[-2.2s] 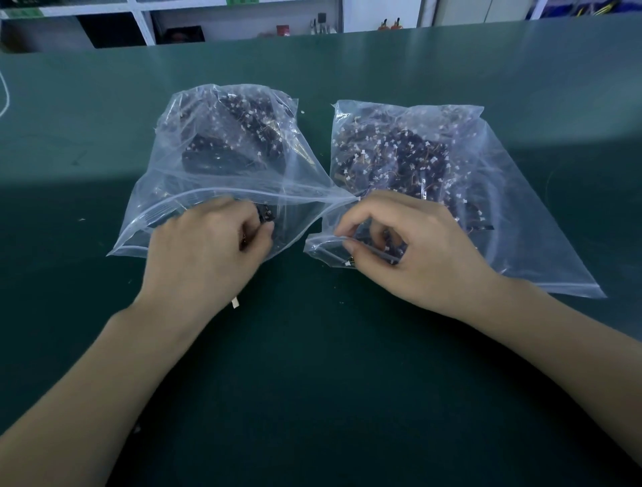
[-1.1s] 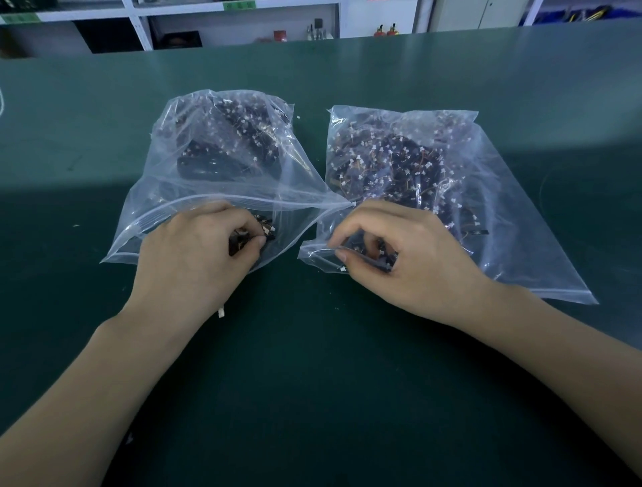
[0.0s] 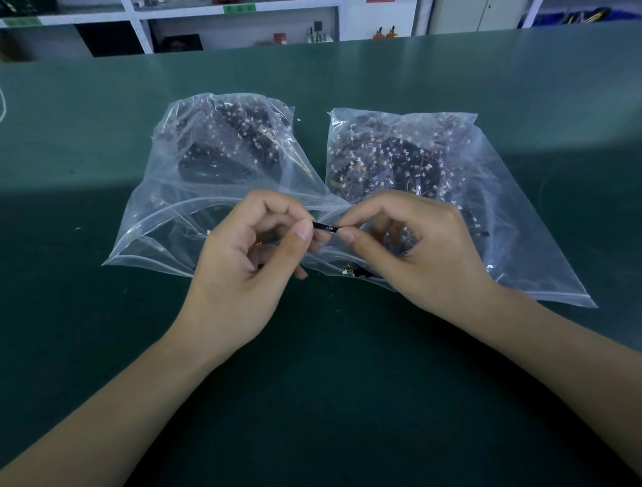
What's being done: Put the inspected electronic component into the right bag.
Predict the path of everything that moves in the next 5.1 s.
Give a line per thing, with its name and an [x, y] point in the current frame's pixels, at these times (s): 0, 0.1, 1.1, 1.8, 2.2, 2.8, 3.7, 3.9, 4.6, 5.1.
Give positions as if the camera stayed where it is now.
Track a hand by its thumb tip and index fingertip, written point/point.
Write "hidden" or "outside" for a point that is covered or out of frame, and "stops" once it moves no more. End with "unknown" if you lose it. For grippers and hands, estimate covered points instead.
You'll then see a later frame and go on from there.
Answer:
small black circuit strip with wire: [325, 228] [325, 230] [330, 238] [340, 260] [346, 259] hidden hidden hidden hidden hidden
small black circuit strip with wire: hidden hidden hidden hidden hidden [261, 228] [282, 219] [282, 223] [295, 221] [333, 235]
left hand: [304, 224]/[306, 224] [304, 231]/[313, 222] [314, 240]/[312, 242] [317, 258]/[315, 262] [323, 254]/[325, 258] [258, 232]/[252, 229] [263, 223]/[276, 207] [267, 226]/[275, 223] [279, 221]/[283, 227] [321, 245]/[322, 233]
right hand: [347, 231]/[346, 231] [348, 230]/[347, 232] [345, 235]/[347, 236] [370, 252]/[359, 240] [364, 247]/[356, 239] [360, 253]/[352, 244] [349, 259]/[347, 243] [335, 270]/[338, 236] [335, 264]/[338, 235] [335, 255]/[342, 239]

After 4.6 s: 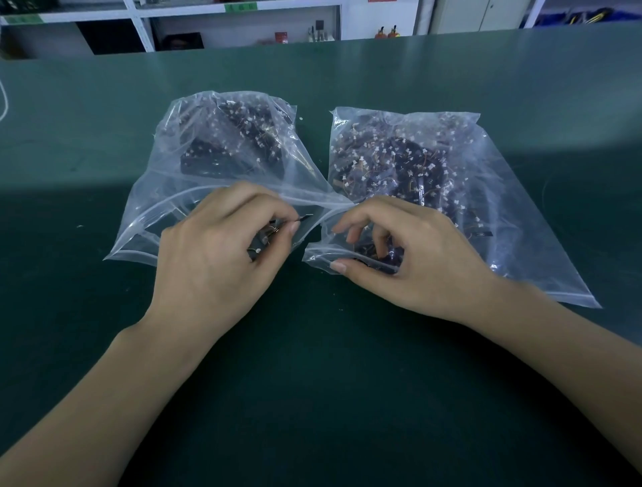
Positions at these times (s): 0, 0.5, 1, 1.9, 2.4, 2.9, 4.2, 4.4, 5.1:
small black circuit strip with wire: [298, 219] [337, 233] [332, 235] [334, 232] [334, 234] [334, 236] [345, 259] stops
left hand: [282, 219]/[286, 225] [324, 243]/[326, 231] [324, 241]/[319, 233] [324, 236]/[317, 235] [323, 239]/[316, 237] [323, 240]/[319, 237] [331, 264]/[346, 257] [296, 250]/[293, 261] [263, 240]/[249, 249]
right hand: [339, 262]/[341, 233] [338, 253]/[346, 237] [350, 237]/[345, 227] [350, 235]/[354, 233] [349, 237]/[354, 235] [346, 237]/[352, 237] [362, 245]/[341, 234] stops

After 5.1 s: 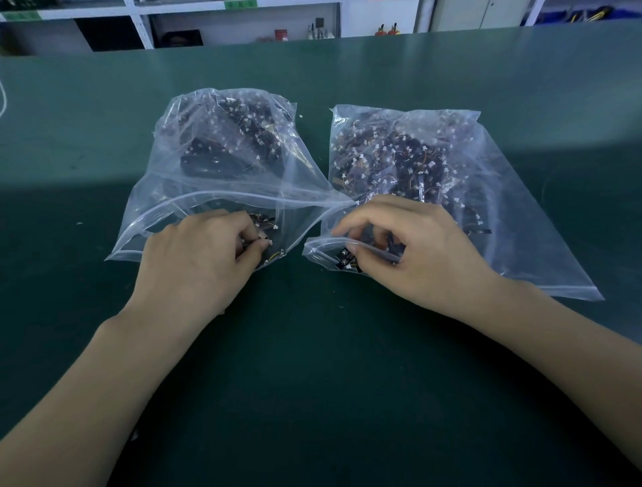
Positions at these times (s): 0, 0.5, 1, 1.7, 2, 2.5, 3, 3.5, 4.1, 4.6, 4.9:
small black circuit strip with wire: hidden [312, 229] [345, 244] [334, 238] [335, 225] [335, 231] [333, 237] [336, 249] [347, 258] hidden hidden
left hand: [262, 238]/[248, 247] [301, 230]/[299, 236] [329, 251]/[327, 258] [336, 247]/[326, 219] [315, 232]/[313, 229] [317, 236]/[311, 240] [320, 242]/[311, 247] [300, 242]/[303, 251] [317, 247]/[321, 258] [324, 260]/[320, 263] [312, 235]/[279, 264]
right hand: [359, 244]/[341, 236] [340, 245]/[340, 219] [342, 251]/[335, 228] [349, 235]/[340, 223] [351, 225]/[347, 209] [349, 231]/[349, 230] [345, 236]/[349, 234] [366, 241]/[349, 224] [362, 242]/[348, 227] [357, 245]/[340, 235] [358, 246]/[343, 236]

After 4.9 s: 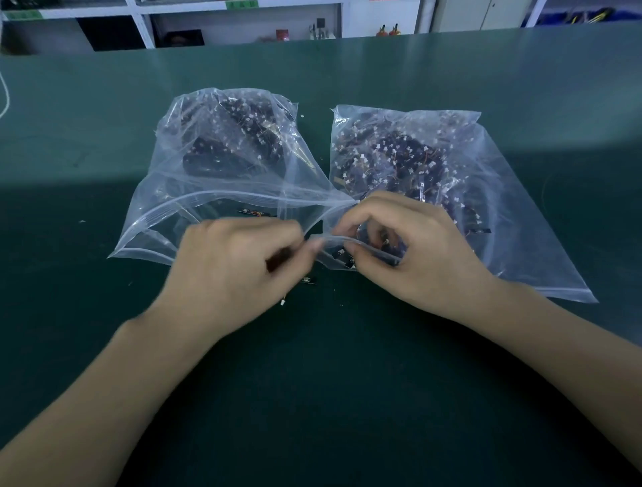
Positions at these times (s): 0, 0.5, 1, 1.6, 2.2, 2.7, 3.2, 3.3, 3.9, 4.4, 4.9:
small black circuit strip with wire: [306, 281] [298, 280] [319, 255] [338, 239] [336, 232] [335, 232] [334, 234] [335, 236] [332, 219] [345, 251] hidden
left hand: [314, 233]/[281, 262] [310, 282]/[260, 287] [303, 265]/[286, 276] [344, 251]/[312, 250] [315, 234]/[311, 241] [320, 237]/[313, 235] [321, 241]/[314, 240] [322, 242]/[316, 241] [304, 221]/[304, 222] [318, 245]/[316, 249] [338, 257]/[342, 259]
right hand: [359, 245]/[344, 235] [357, 247]/[341, 236] [344, 246]/[339, 239] [354, 221]/[356, 228] [345, 228]/[348, 227] [345, 230]/[349, 232] [344, 231]/[350, 232] [344, 234]/[350, 234] [341, 259]/[340, 219] [363, 240]/[355, 223] [362, 244]/[352, 232]

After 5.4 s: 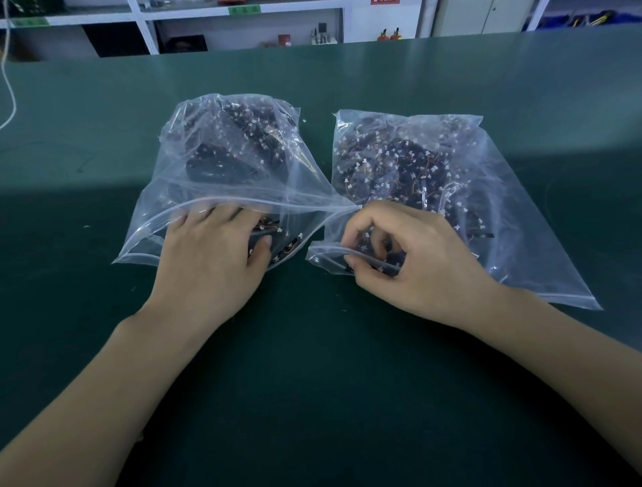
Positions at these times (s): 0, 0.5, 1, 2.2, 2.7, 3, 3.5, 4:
small black circuit strip with wire: hidden [264, 241] [315, 227] [337, 232] [336, 234] [330, 227] [351, 258] [355, 262]
left hand: [261, 242]/[258, 224] [255, 244]/[258, 239] [294, 225]/[306, 219] [324, 238]/[320, 238] [322, 240]/[318, 240] [302, 224]/[313, 218] [322, 243]/[324, 252] [339, 261]/[339, 264]
right hand: [354, 260]/[351, 246] [348, 264]/[346, 241] [343, 251]/[344, 224] [352, 231]/[355, 231] [349, 232]/[353, 232] [358, 265]/[350, 231] [369, 248]/[366, 234] [366, 235]/[359, 233]

